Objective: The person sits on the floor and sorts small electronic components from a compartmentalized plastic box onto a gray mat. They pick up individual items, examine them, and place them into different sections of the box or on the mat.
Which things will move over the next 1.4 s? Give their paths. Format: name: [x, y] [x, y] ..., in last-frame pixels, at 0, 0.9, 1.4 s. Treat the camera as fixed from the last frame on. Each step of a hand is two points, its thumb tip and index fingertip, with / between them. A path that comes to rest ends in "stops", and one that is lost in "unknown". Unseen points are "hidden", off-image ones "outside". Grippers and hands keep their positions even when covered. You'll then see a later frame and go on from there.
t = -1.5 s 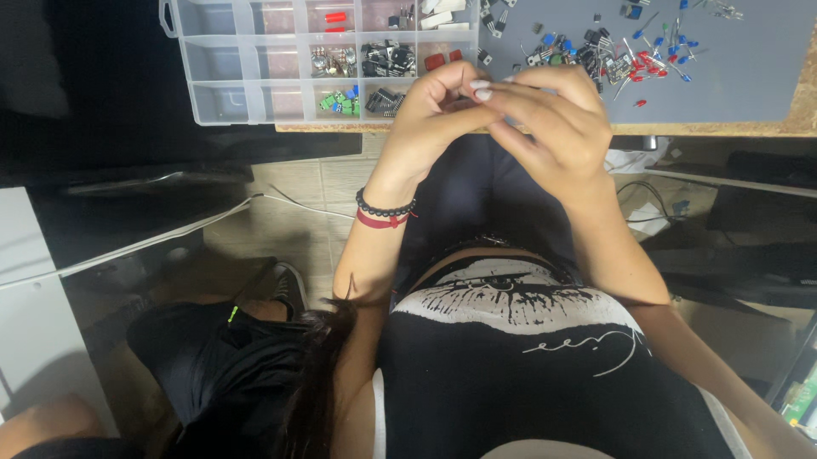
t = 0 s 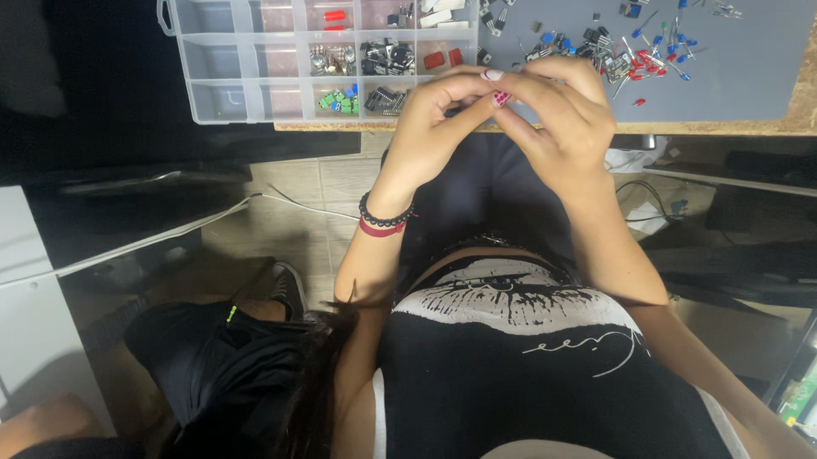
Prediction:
right hand: [494, 90]/[500, 77] [460, 91]/[460, 71] [562, 57]/[574, 72]

